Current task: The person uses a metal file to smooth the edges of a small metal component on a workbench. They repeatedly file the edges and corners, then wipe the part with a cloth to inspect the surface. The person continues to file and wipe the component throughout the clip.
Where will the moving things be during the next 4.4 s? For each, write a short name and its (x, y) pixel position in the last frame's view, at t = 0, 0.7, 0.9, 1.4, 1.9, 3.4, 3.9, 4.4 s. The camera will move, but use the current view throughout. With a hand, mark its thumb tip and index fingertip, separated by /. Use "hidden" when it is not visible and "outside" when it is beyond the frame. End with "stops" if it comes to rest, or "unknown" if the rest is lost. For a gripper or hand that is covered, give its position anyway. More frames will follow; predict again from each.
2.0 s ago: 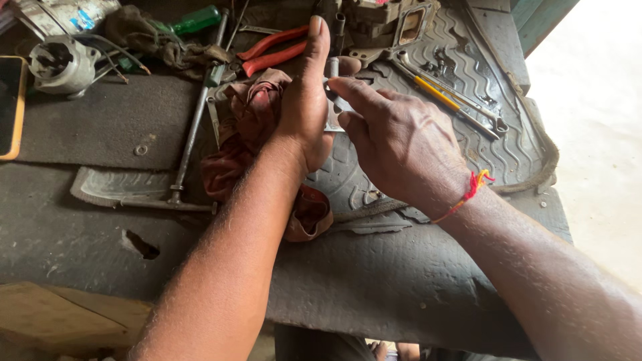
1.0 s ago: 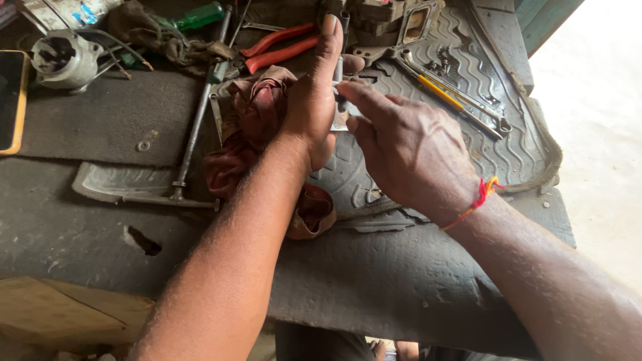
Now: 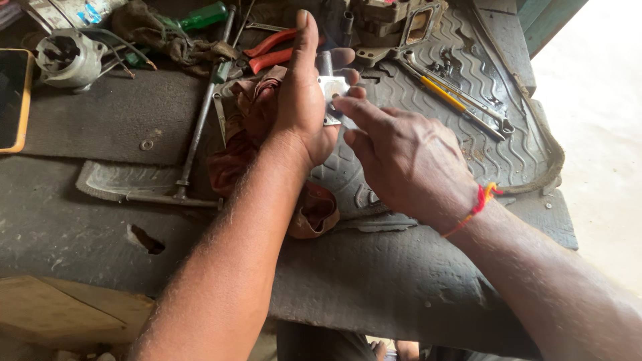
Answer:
small flat metal file: (347, 120) (346, 131) (347, 121) (342, 139) (338, 133) (344, 131) (340, 140) (340, 139)
left hand: (296, 17)/(345, 57) (296, 27)/(340, 49) (297, 26)/(342, 45) (297, 33)/(337, 50) (301, 36)/(338, 51) (306, 36)/(340, 50) (300, 36)/(335, 53) (301, 38)/(336, 53)
right hand: (350, 134)/(338, 99) (352, 145)/(339, 112) (353, 135)/(339, 103) (349, 152)/(334, 118) (348, 145)/(337, 112) (352, 145)/(341, 113) (346, 152)/(333, 118) (346, 155)/(334, 122)

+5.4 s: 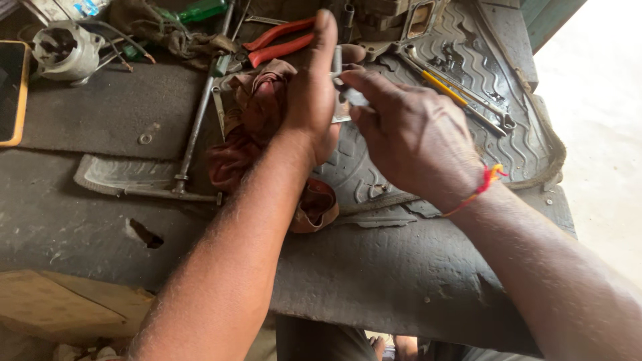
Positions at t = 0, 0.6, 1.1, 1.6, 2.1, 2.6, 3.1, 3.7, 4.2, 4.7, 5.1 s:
small flat metal file: (355, 97) (355, 97) (363, 92) (356, 97) (360, 97) (359, 98) (363, 92) (368, 100) (370, 96) (364, 110) (366, 111)
left hand: (313, 21)/(355, 57) (319, 16)/(361, 53) (314, 26)/(352, 46) (314, 27)/(353, 48) (316, 25)/(353, 47) (313, 24)/(353, 47) (315, 25)/(354, 49) (313, 28)/(352, 49) (321, 34)/(355, 54) (312, 30)/(347, 47) (311, 28)/(346, 46)
right hand: (355, 114)/(346, 81) (357, 114)/(348, 72) (357, 106)/(351, 65) (359, 114)/(352, 74) (358, 112)/(352, 69) (359, 114)/(351, 76) (362, 105)/(358, 64) (366, 116)/(363, 75) (366, 112)/(362, 75) (366, 127)/(363, 89) (368, 127)/(362, 91)

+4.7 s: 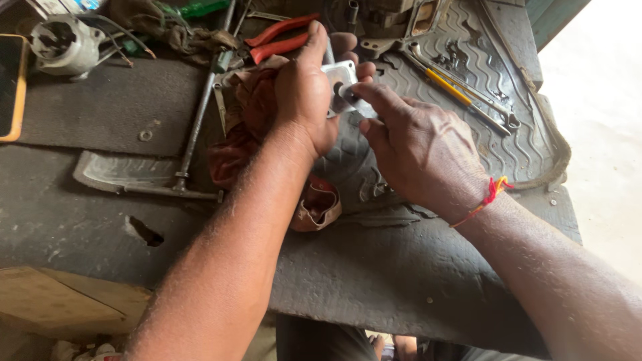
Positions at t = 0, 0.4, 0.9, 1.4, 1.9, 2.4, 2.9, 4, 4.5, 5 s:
small flat metal file: (364, 107) (366, 108) (359, 120) (357, 106) (343, 124) (351, 121) (352, 122) (357, 116) (346, 126) (359, 113)
left hand: (313, 27)/(347, 44) (311, 25)/(346, 43) (303, 23)/(338, 40) stops
right hand: (367, 124)/(363, 86) (368, 124)/(363, 88) (361, 138)/(353, 103) (359, 122)/(351, 85) (349, 140)/(338, 105) (353, 136)/(343, 102) (356, 138)/(346, 103) (358, 133)/(347, 101) (351, 140)/(340, 107) (358, 130)/(350, 96)

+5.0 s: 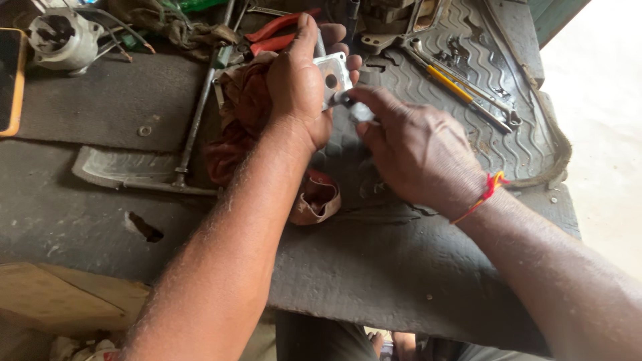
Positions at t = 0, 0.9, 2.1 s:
small flat metal file: (361, 111) (349, 122) (350, 126)
right hand: (360, 129)/(352, 94) (353, 137)/(342, 106) (353, 136)/(344, 104)

